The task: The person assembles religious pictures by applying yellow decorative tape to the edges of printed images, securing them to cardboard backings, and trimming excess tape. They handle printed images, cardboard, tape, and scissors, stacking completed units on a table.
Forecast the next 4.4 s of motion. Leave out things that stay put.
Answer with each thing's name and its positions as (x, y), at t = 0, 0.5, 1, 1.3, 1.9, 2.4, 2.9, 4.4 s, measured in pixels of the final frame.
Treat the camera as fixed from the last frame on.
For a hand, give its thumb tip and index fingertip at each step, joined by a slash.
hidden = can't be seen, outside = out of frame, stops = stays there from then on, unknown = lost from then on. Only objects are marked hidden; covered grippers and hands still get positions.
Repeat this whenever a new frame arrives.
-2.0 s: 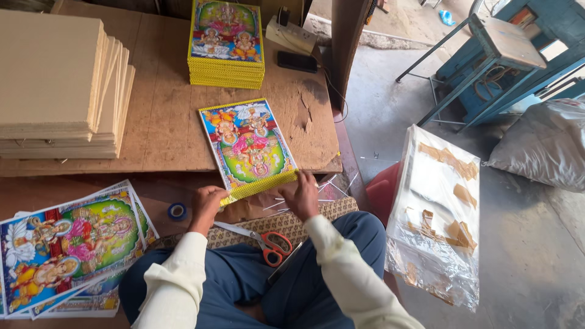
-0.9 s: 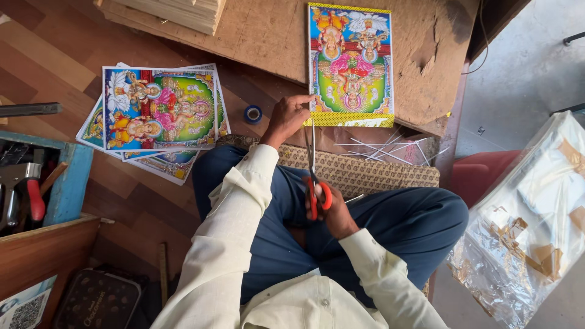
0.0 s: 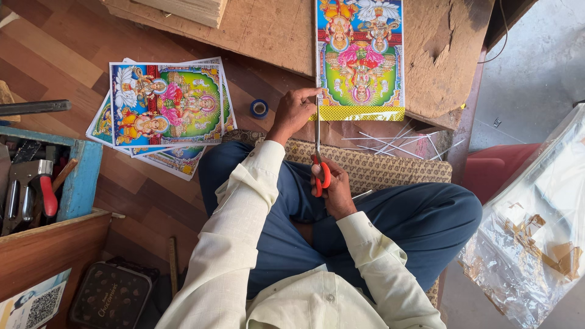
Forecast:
deity picture board with yellow tape edging: (360, 57) (360, 57) (360, 57) (357, 59) (407, 71) (420, 105) (358, 125) (364, 143)
orange-handled scissors: (318, 160) (311, 161) (322, 159) (333, 178) stops
left hand: (312, 105)/(319, 89) (300, 108)/(309, 92) (280, 53)/(271, 11) (284, 52)/(271, 9) (300, 55)/(294, 40) (367, 72)/(359, 34) (319, 97)/(318, 84) (321, 91)/(325, 91)
right hand: (315, 166)/(312, 158) (300, 172)/(304, 161) (316, 169)/(332, 150) (321, 113)/(313, 110) (402, 112)/(403, 113) (460, 112)/(468, 102) (401, 109)/(404, 99) (411, 128)/(430, 117)

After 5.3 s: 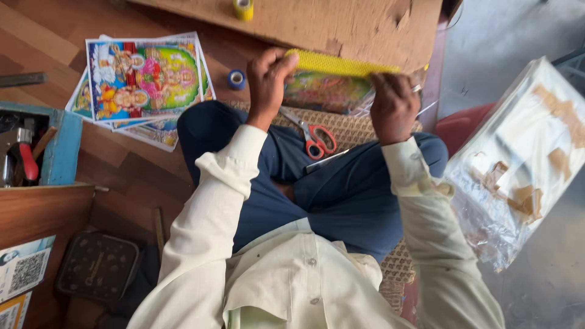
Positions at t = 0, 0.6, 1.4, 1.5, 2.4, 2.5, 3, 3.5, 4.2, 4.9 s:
deity picture board with yellow tape edging: (334, 84) (320, 75) (317, 76) (318, 76) (331, 78) stops
slim metal stapler: (326, 160) (349, 144) (380, 122) (374, 123) (371, 105) (366, 101) (367, 100) (365, 98) (365, 99) (356, 101)
left hand: (293, 55)/(296, 60) (281, 37)/(282, 42) (280, 36)/(282, 42) (281, 37)/(283, 42) (293, 40)/(294, 50) (294, 42)/(294, 53) (294, 45)/(297, 52) (295, 44)/(297, 51) (296, 44)/(299, 53) (296, 47)/(301, 54)
right hand: (381, 87)/(374, 77) (311, 171)/(304, 163) (406, 121)/(378, 113) (409, 119)/(378, 115) (367, 112)/(376, 99) (361, 107)/(369, 93) (360, 107)/(368, 94) (358, 105)/(366, 92) (359, 104)/(367, 92) (355, 104)/(359, 99)

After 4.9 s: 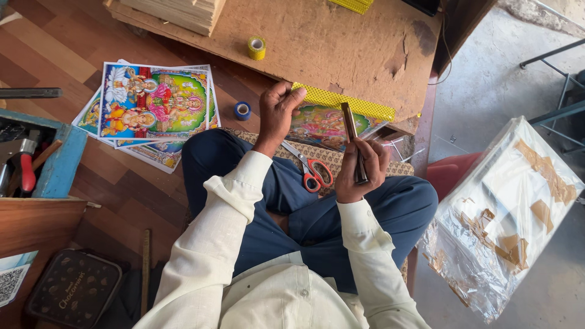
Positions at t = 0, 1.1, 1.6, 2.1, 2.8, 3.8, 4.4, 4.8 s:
deity picture board with yellow tape edging: (334, 120) (335, 119) (334, 120) (321, 122) (320, 122) (331, 127) (325, 124) (335, 123)
slim metal stapler: (354, 142) (339, 144) (338, 143) (361, 145) (313, 200) stops
left hand: (302, 88)/(305, 94) (303, 90)/(306, 97) (301, 91)/(301, 99) (291, 92)/(292, 100) (296, 94)/(298, 103) (307, 92)/(305, 98) (305, 92)/(303, 95) (297, 116)/(304, 92)
right hand: (353, 143)/(357, 140) (337, 148)/(341, 142) (335, 148)/(337, 141) (353, 154)/(357, 145) (333, 116)/(351, 87) (329, 102)/(337, 105) (325, 115)/(316, 104) (317, 113)/(309, 101)

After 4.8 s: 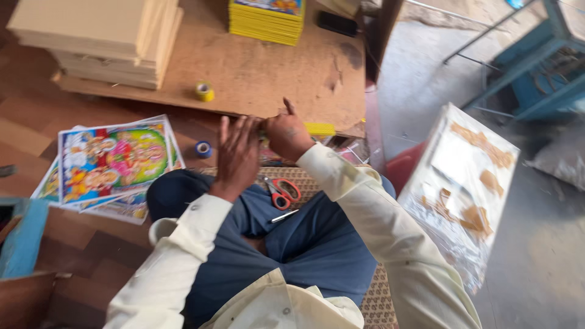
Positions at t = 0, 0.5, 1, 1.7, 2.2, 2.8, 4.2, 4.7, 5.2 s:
deity picture board with yellow tape edging: (292, 142) (291, 141) (295, 147) (293, 148) (283, 148) (279, 146) (284, 142) (290, 143) (291, 144)
left hand: (256, 142)/(256, 120) (289, 133)/(281, 109) (305, 129)/(292, 130) (297, 129)/(285, 128) (294, 125)/(284, 125) (267, 136)/(271, 130) (274, 131)/(272, 131) (273, 134)/(277, 120) (271, 136)/(278, 122)
right hand: (276, 136)/(266, 127) (339, 135)/(340, 129) (322, 126)/(323, 133) (317, 127)/(316, 132) (297, 141)/(295, 131) (282, 137)/(283, 129) (301, 141)/(306, 141) (260, 168)/(269, 164) (255, 169)/(263, 158)

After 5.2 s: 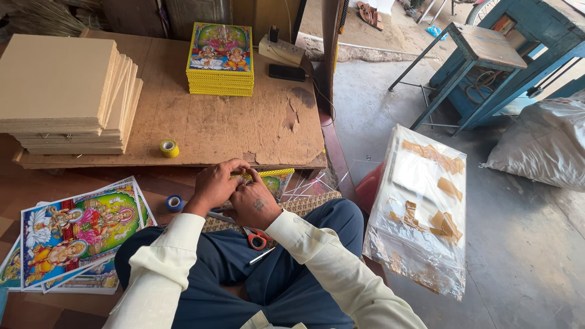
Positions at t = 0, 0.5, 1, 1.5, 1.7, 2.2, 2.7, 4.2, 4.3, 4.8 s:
deity picture board with yellow tape edging: (261, 185) (262, 186) (261, 186) (254, 186) (255, 190) (252, 193) (247, 193) (246, 189) (246, 189) (258, 173)
left hand: (242, 179)/(246, 165) (242, 181)/(248, 166) (238, 180)/(251, 169) (248, 178)/(252, 162) (254, 170)/(252, 167) (259, 172)/(254, 176) (249, 174)/(246, 174) (213, 183)/(212, 170) (214, 182)/(208, 174) (224, 158)/(202, 139)
right hand: (230, 214)/(237, 202) (234, 218)/(242, 211) (230, 227)/(235, 208) (262, 184)/(262, 168) (268, 179)/(272, 163) (266, 185)/(260, 173) (255, 187)/(249, 177) (281, 174)/(280, 167) (283, 174)/(283, 167) (306, 165)/(303, 154)

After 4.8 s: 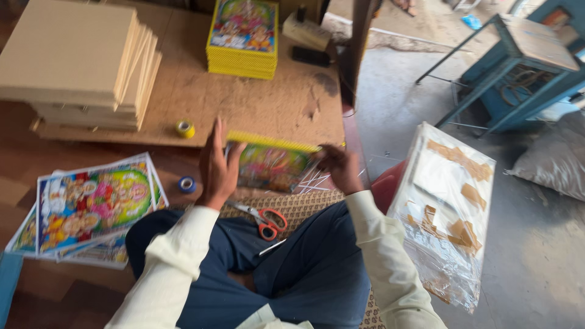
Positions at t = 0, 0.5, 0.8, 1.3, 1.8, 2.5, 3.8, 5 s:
deity picture board with yellow tape edging: (272, 163) (266, 132) (262, 137) (264, 137) (256, 130) stops
yellow tape roll: (186, 130) (186, 130) (186, 130) (187, 126) (237, 141) (264, 182) (203, 172) (206, 178)
left hand: (239, 143)/(218, 122) (226, 162)/(233, 165) (220, 165)/(224, 171) (206, 143)/(191, 126) (239, 154)/(234, 144) (268, 195)/(264, 187) (215, 180)/(209, 176) (223, 183)/(215, 179)
right hand: (322, 157)/(320, 145) (324, 154)/(317, 154) (317, 161)/(308, 160) (312, 166)/(303, 166) (287, 169)/(283, 170) (277, 184)/(276, 182) (313, 167)/(314, 173) (317, 164)/(320, 169)

